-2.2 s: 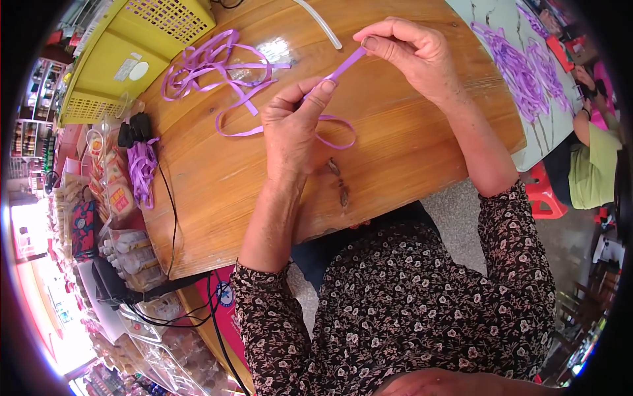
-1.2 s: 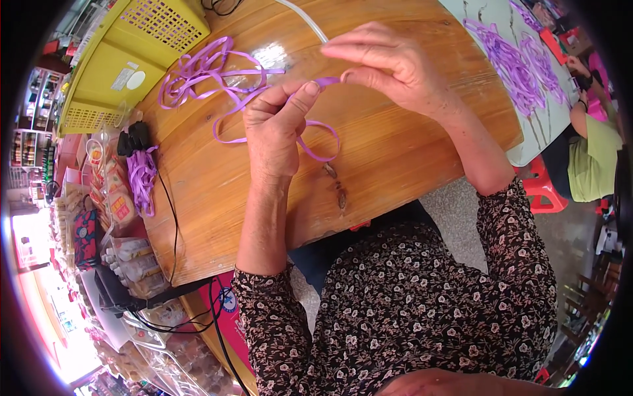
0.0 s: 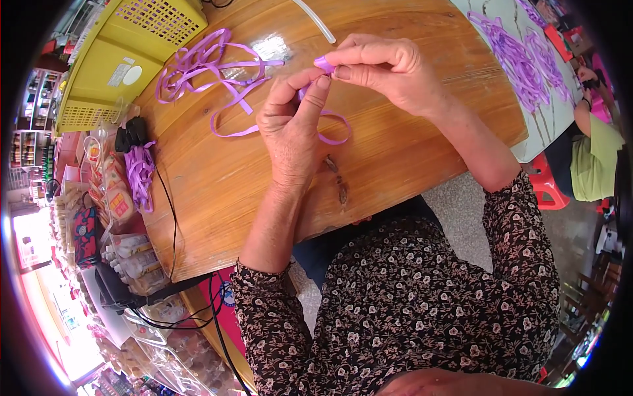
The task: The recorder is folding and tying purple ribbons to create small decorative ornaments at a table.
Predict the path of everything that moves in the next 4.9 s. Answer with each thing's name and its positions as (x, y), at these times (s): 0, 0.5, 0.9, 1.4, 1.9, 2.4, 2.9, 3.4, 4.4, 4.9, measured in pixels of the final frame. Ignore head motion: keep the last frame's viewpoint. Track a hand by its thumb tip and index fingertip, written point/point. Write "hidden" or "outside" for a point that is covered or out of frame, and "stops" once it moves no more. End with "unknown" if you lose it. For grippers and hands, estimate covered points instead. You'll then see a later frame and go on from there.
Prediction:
purple ribbon strip: (322, 67) (304, 98) (325, 75) (342, 121) (303, 97) (304, 94) (301, 95) (321, 76) (339, 73) (337, 71)
left hand: (325, 82)/(323, 72) (326, 82)/(324, 77) (319, 80)/(323, 79) (328, 86)/(333, 85) (327, 80)/(325, 79) (324, 79)/(321, 78) (322, 83)/(320, 76) (320, 81)/(316, 76) (329, 86)/(330, 78) (324, 84)/(323, 79)
right hand: (343, 74)/(325, 66) (337, 80)/(324, 62) (340, 85)/(322, 74) (351, 88)/(339, 78) (348, 73)/(346, 65) (342, 75)/(341, 71) (341, 71)/(333, 74) (337, 73)/(331, 69) (353, 58)/(345, 56) (358, 48)/(346, 45)

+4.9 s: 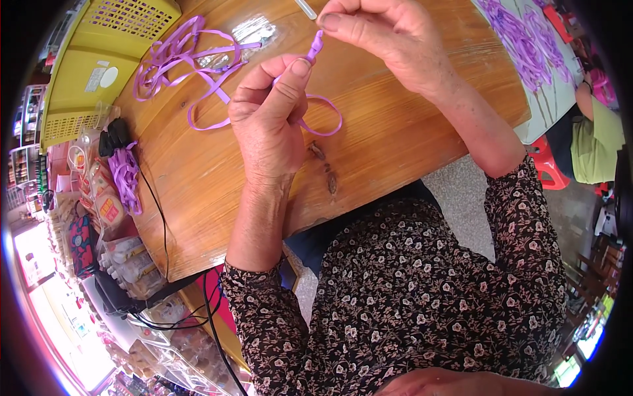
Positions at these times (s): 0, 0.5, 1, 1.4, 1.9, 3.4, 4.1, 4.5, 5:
purple ribbon strip: (314, 49) (310, 56) (300, 35) (330, 13) (305, 57) (208, 69) (297, 94) (301, 101) (303, 99)
left hand: (300, 66)/(299, 59) (294, 63)/(291, 60) (293, 56)/(291, 53) (275, 66)/(272, 59) (298, 68)/(298, 58) (121, 244)/(122, 237) (144, 168)/(141, 152) (204, 134)/(203, 114) (265, 93)/(277, 77)
right hand: (337, 21)/(323, 19) (335, 34)/(330, 32) outside unknown

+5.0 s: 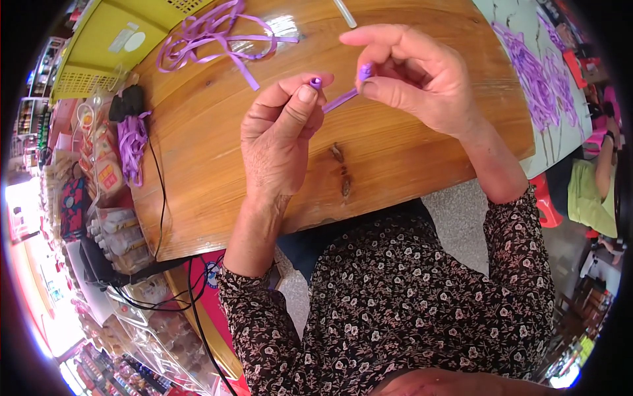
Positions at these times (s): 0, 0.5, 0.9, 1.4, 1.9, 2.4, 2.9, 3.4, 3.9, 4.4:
purple ribbon strip: (341, 99) (349, 90) (347, 81) (339, 91) (333, 91) (338, 89) (340, 85) (333, 89) (340, 91) (340, 83)
left hand: (306, 86)/(319, 73) (330, 87)/(336, 72) (348, 94)/(342, 75) (312, 88)/(315, 77) (328, 101)/(323, 76) (331, 100)/(329, 72) (329, 100)/(326, 82) (322, 97)/(328, 80) (333, 97)/(339, 76) (322, 93)/(323, 70)
right hand: (369, 85)/(348, 46) (362, 85)/(343, 63) (363, 87)/(344, 50) (357, 99)/(339, 69) (351, 93)/(328, 79) (358, 82)/(341, 82) (360, 89)/(344, 73) (358, 97)/(349, 80) (374, 92)/(356, 70) (373, 97)/(371, 95)

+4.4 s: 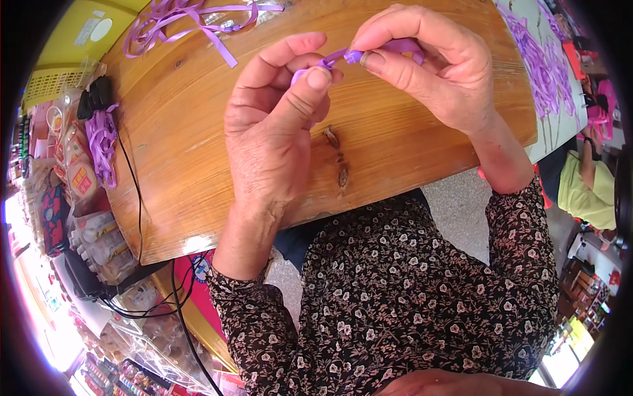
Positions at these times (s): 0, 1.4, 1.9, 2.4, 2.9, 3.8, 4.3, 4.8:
purple ribbon strip: (341, 55) (342, 67) (359, 95) (348, 71) (354, 72) (349, 81) (356, 86) (348, 64)
left hand: (317, 67)/(317, 39) (342, 92)/(331, 82) (357, 99)/(343, 93) (340, 88)/(324, 73) (347, 90)/(339, 66) (341, 90)/(337, 83) (336, 91)/(343, 81) (333, 72)/(330, 68)
right hand: (383, 74)/(386, 72) (367, 86)/(361, 67) (376, 99)/(367, 82) (378, 79)/(354, 43) (393, 75)/(377, 50) (393, 84)/(379, 59) (362, 57)/(358, 50) (383, 92)/(370, 64)

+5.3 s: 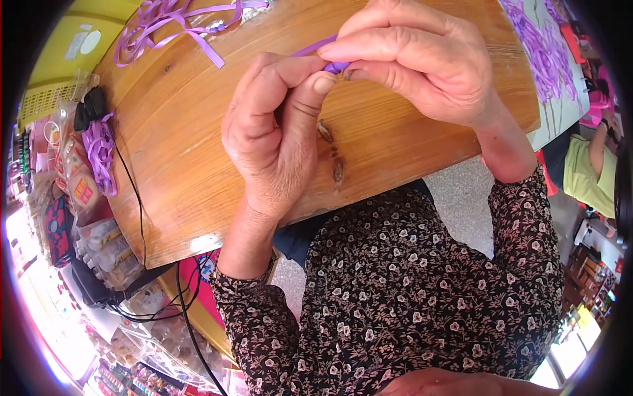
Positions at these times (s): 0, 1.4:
purple ribbon strip: (336, 67) (353, 88)
left hand: (325, 76)/(320, 70) (340, 95)/(339, 88)
right hand: (374, 77)/(347, 39) (382, 70)/(371, 56)

